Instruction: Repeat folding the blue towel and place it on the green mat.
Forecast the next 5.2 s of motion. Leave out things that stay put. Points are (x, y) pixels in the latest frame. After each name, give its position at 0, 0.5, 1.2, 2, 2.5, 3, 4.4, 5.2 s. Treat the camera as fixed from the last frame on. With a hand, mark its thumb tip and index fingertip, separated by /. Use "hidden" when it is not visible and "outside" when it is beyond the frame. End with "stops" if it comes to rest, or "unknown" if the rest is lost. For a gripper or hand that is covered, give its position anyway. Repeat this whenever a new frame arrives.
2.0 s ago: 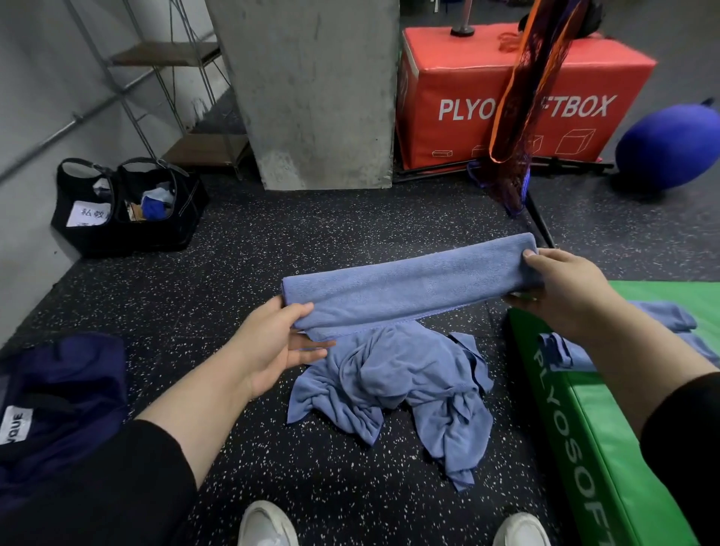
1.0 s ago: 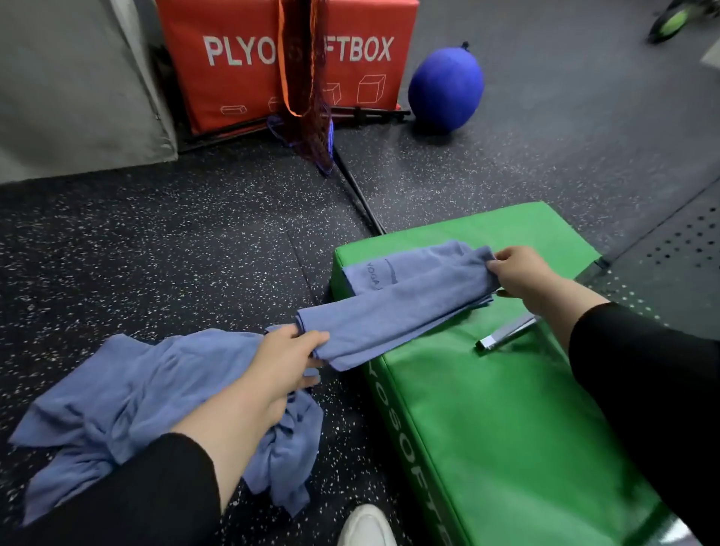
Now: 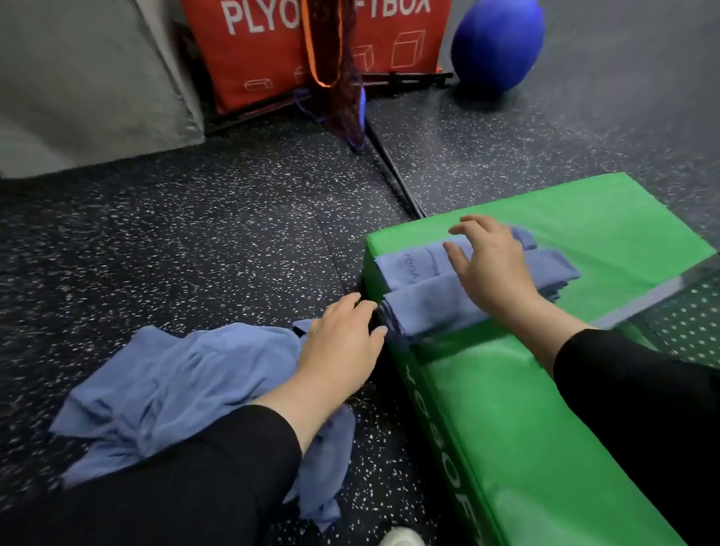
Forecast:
blue towel: (231, 366) (231, 366) (235, 375) (242, 372) (194, 366) (91, 412) (128, 362) (57, 422)
left hand: (383, 325)/(374, 302) (104, 472)/(99, 469) (104, 479)/(98, 480) (105, 475)/(101, 477) outside/(20, 394) outside outside unknown
right hand: (448, 245)/(455, 235) (205, 398)/(212, 373) (223, 413)/(220, 408) (227, 421)/(223, 415) (66, 322)/(84, 332) outside outside outside

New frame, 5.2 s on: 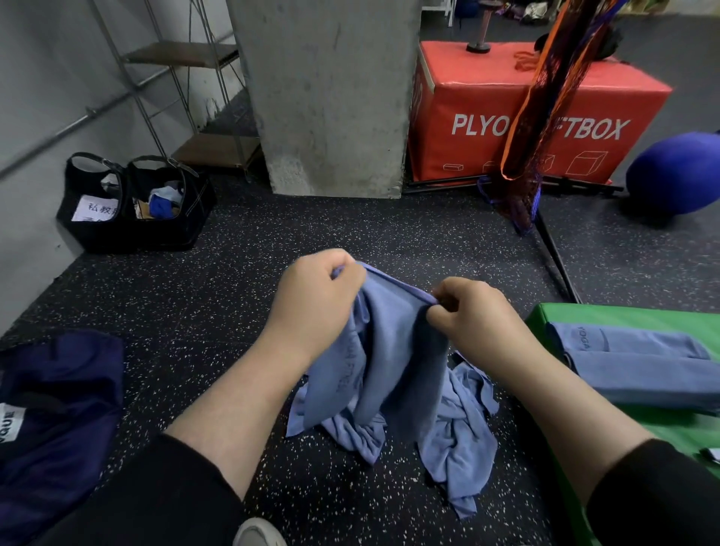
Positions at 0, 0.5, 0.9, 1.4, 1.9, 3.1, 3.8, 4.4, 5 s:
blue towel: (382, 349) (399, 364) (380, 361) (376, 346) (382, 365) (392, 356) stops
left hand: (350, 273)/(334, 294) (405, 302)/(389, 303) (378, 292)/(377, 262) (352, 285)/(347, 284) (380, 300)/(377, 304) (345, 295)/(348, 290) (357, 298)/(359, 301) (400, 292)/(401, 296) (365, 268)/(388, 263)
right hand: (434, 310)/(434, 311) (401, 299)/(403, 306) (405, 312)/(409, 320) (425, 306)/(445, 320) (416, 308)/(428, 322) (435, 299)/(426, 307) (434, 292)/(429, 307) (407, 301)/(396, 319) (411, 302)/(395, 303)

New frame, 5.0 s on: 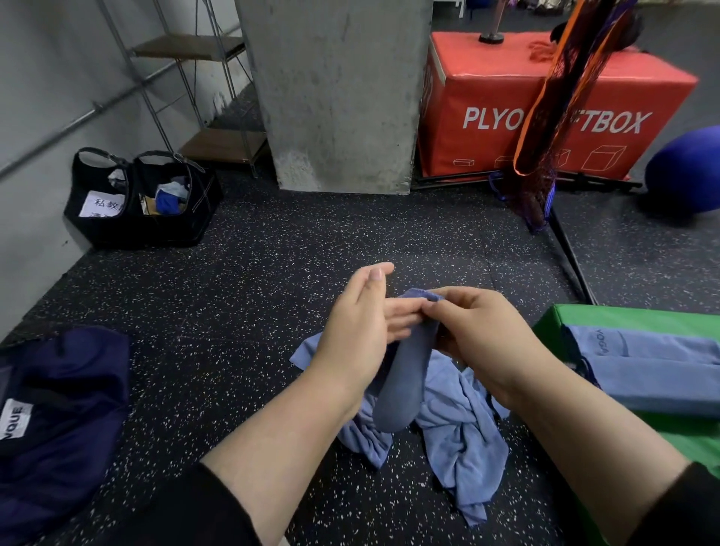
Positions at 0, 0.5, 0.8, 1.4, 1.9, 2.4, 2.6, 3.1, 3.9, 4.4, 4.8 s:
blue towel: (406, 362) (405, 385) (412, 361) (401, 374) (416, 330) (402, 370) (374, 390) (448, 393) (383, 366) (414, 337) (400, 376)
left hand: (375, 271)/(400, 265) (416, 343)/(399, 346) (346, 345)/(346, 354) (290, 324)/(316, 312) (304, 289)/(301, 304) (337, 275)/(336, 278) (410, 307)/(414, 316) (422, 345)/(399, 352) (281, 308)/(284, 322) (297, 281)/(287, 306) (356, 289)/(357, 309)
right hand: (424, 307)/(406, 307) (457, 295)/(440, 310) (506, 274)/(490, 283) (542, 297)/(528, 304) (551, 284)/(539, 290) (542, 307)/(528, 307) (465, 343)/(465, 286) (450, 289)/(457, 299) (497, 303)/(507, 313) (527, 278)/(517, 286) (470, 314)/(458, 323)

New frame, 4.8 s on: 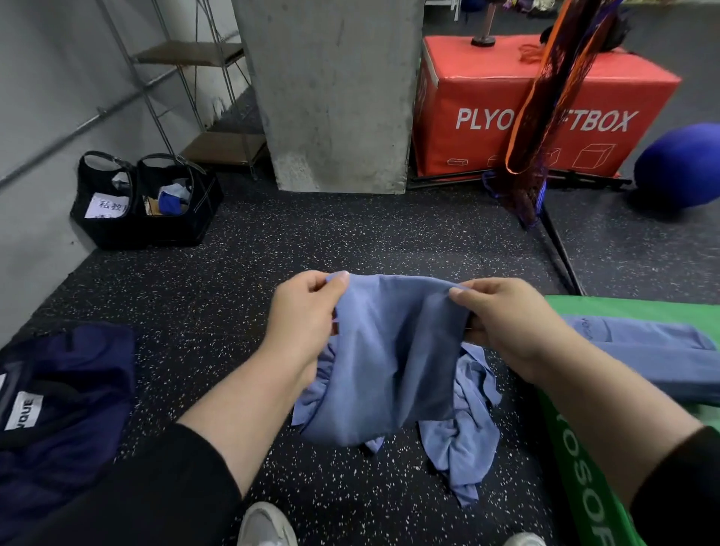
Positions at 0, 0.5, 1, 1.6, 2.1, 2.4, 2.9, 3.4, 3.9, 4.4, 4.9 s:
blue towel: (388, 351) (391, 344) (403, 319) (387, 333) (394, 346) (391, 353) (372, 333) (369, 348) (389, 324) (413, 327) (414, 323)
left hand: (347, 273)/(348, 291) (399, 280)/(396, 292) (390, 287)/(379, 252) (371, 282)/(346, 291) (380, 296)/(363, 306) (382, 299)/(369, 313) (369, 288)/(367, 310) (365, 278)/(382, 295) (408, 307)/(403, 293) (391, 379)/(394, 363) (354, 363)/(340, 366)
right hand: (452, 294)/(440, 303) (408, 281)/(382, 289) (429, 286)/(405, 285) (442, 282)/(417, 284) (411, 294)/(422, 299) (399, 295)/(405, 304) (377, 324)/(381, 314) (376, 301)/(374, 312) (400, 276)/(401, 270) (475, 240)/(464, 235) (500, 277)/(493, 277)

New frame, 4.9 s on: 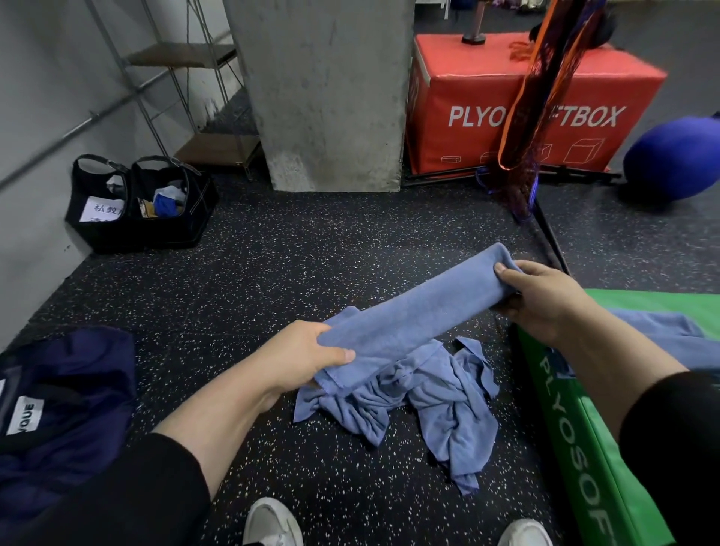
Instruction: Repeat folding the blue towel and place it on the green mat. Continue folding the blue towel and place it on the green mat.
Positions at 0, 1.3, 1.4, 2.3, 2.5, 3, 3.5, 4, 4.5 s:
blue towel: (413, 315) (595, 289) (593, 300) (587, 329) (616, 324) stops
blue towel: hidden hidden hidden hidden hidden (405, 348) (387, 355) (410, 326) (414, 354)
left hand: (355, 355)/(342, 358) (579, 282)/(572, 282) (576, 290)/(577, 290) (569, 302)/(568, 297) (529, 298)/(524, 294) (380, 354)/(375, 359) (367, 368)/(360, 373) (403, 296)/(400, 300) (381, 268)/(374, 290)
right hand: (494, 270)/(488, 269) outside outside (640, 298)/(640, 295) (563, 290)/(561, 287) (432, 365)/(432, 352) (414, 357)/(409, 356) (406, 263)/(402, 269) (431, 278)/(446, 302)

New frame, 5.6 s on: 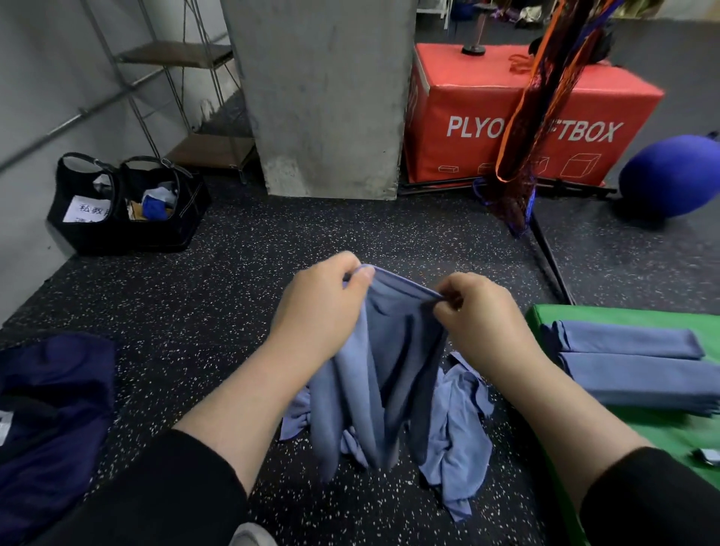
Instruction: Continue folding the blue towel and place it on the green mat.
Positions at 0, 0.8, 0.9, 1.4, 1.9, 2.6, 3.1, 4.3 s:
blue towel: (380, 360) (385, 362) (383, 357) (400, 367) (383, 357) (391, 367) (396, 349) (404, 360)
left hand: (366, 267)/(347, 293) (363, 263)/(343, 285) (351, 263)/(337, 284) (388, 278)/(372, 293) (347, 301)/(371, 283) (380, 297)/(394, 276) (368, 276)/(371, 299) (400, 306)/(405, 316)
right hand: (443, 306)/(435, 302) (443, 313)/(441, 314) (449, 310)/(447, 319) (413, 312)/(429, 319) (414, 297)/(426, 321) (401, 309)/(409, 320) (433, 283)/(433, 298) (422, 307)/(407, 307)

